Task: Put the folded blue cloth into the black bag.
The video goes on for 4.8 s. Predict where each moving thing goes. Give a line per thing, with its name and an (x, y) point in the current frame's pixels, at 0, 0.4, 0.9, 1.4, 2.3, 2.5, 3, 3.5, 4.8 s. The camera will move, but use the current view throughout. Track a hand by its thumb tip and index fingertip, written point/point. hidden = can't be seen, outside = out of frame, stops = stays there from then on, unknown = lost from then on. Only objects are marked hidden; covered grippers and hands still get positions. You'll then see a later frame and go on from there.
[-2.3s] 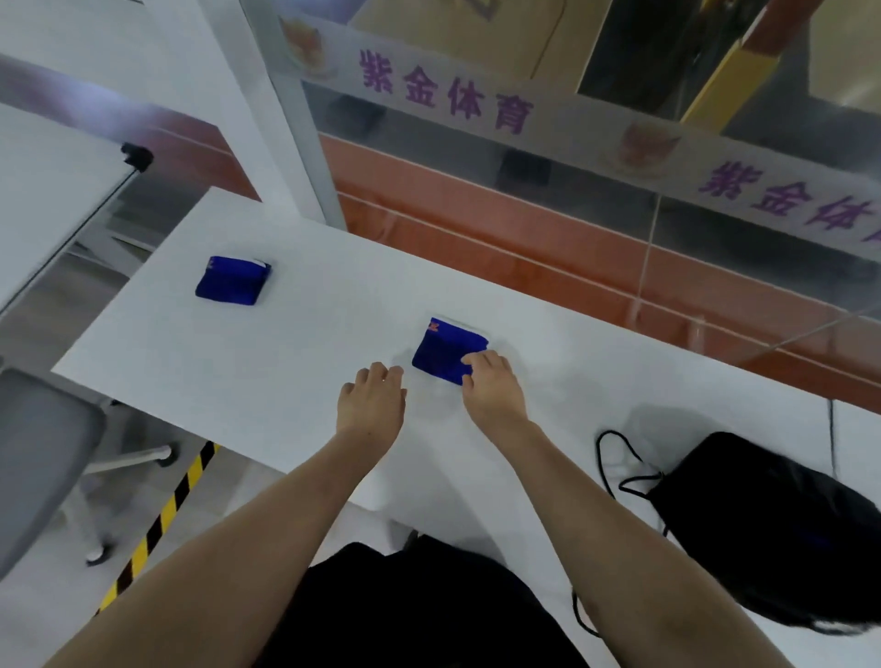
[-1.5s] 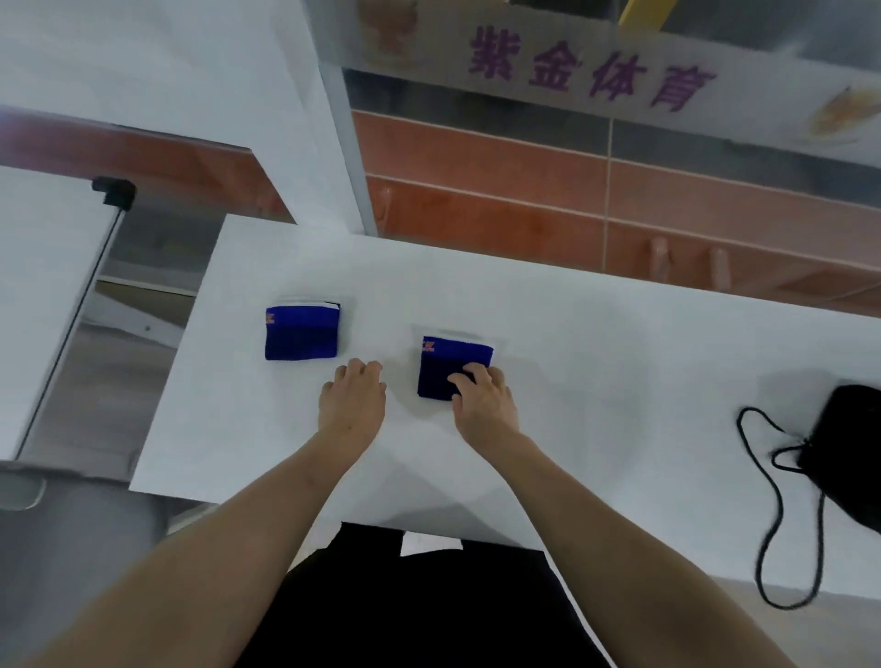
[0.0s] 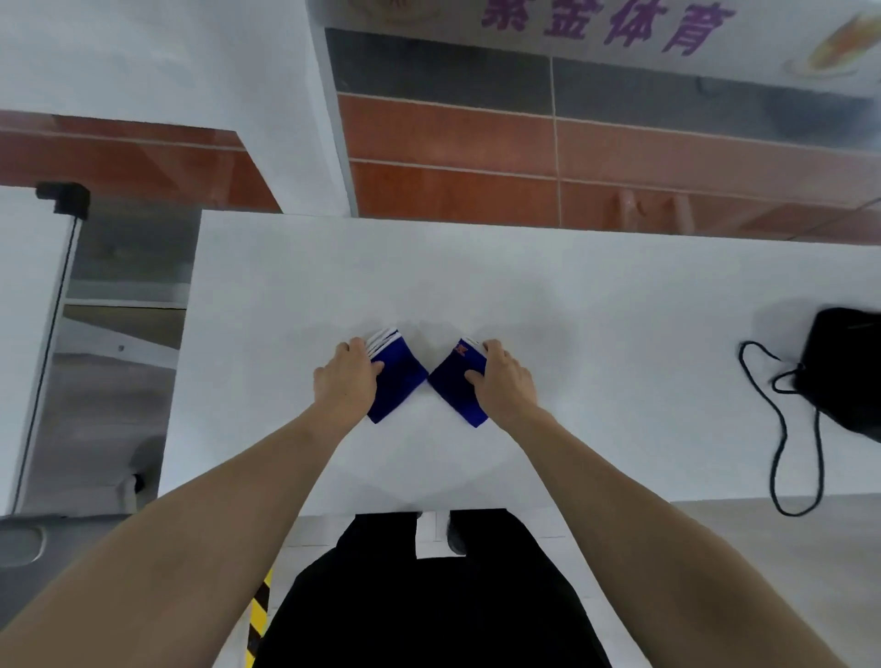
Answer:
folded blue cloth with white edge: (460, 381) (649, 427) outside outside outside outside outside outside outside
folded blue cloth with white edge: (394, 373) (543, 380) outside outside outside outside outside outside outside
black drawstring bag: (843, 372) (843, 372) (843, 372) (843, 372) (843, 372) (843, 372) (843, 372) (843, 372) outside
left hand: (376, 359)/(360, 358) (514, 362)/(506, 354) outside/(880, 480) outside outside outside outside outside outside
right hand: (473, 369)/(484, 353) (632, 401)/(630, 397) outside outside outside outside outside outside outside

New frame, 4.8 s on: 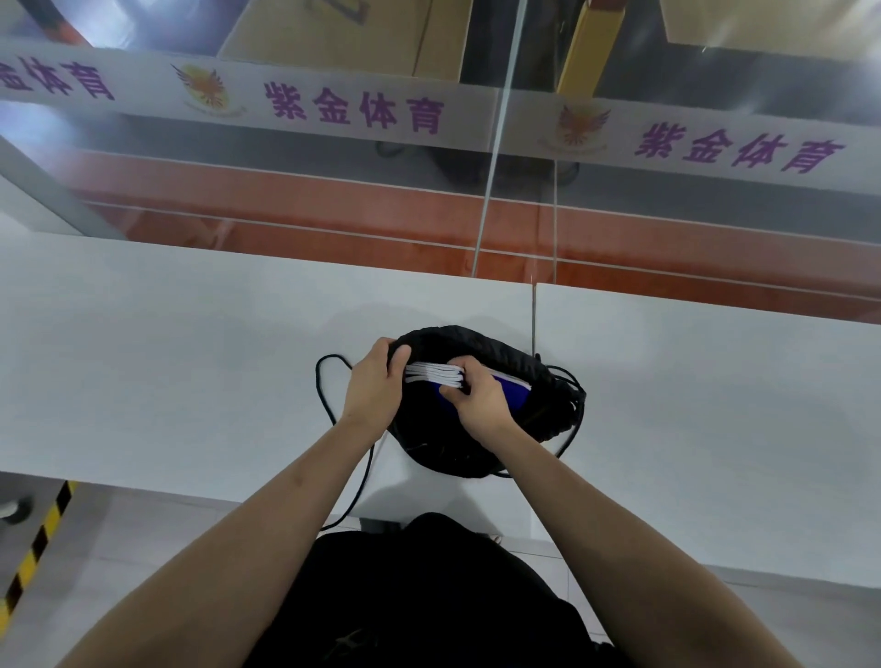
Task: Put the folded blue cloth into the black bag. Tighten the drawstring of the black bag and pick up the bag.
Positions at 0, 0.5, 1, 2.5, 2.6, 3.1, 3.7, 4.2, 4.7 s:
black drawstring bag: (468, 404) (462, 407) (457, 409) (453, 362) (454, 362) (449, 360) (442, 353) (436, 355) (442, 348)
left hand: (401, 345)/(401, 353) (393, 354)/(393, 353) (397, 371)/(386, 385) (323, 290)/(324, 332) (331, 311)/(323, 343) (340, 306)/(340, 325) (348, 314)/(345, 301) (341, 293)/(325, 313) (287, 252)/(291, 281)
right hand: (447, 389)/(446, 372) (446, 400)/(453, 371) (532, 392)/(556, 375) (602, 297)/(598, 297) (619, 298)/(609, 304) (536, 335)/(541, 322) (578, 330)/(566, 340) (533, 320)/(528, 337) (585, 291)/(588, 323)

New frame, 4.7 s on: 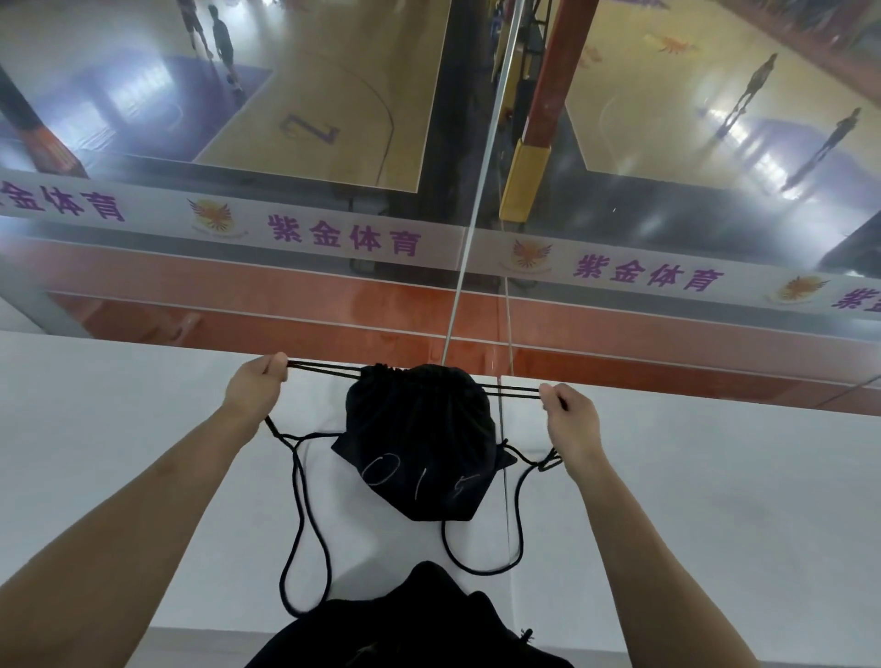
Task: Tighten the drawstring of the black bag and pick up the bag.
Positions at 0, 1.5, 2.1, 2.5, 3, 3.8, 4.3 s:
black drawstring bag: (423, 442) (405, 466) outside outside hidden hidden hidden
left hand: (280, 356)/(282, 383) (305, 447)/(295, 430) outside unknown
right hand: (547, 388)/(552, 416) (391, 420)/(396, 390) (74, 630)/(58, 583) unknown

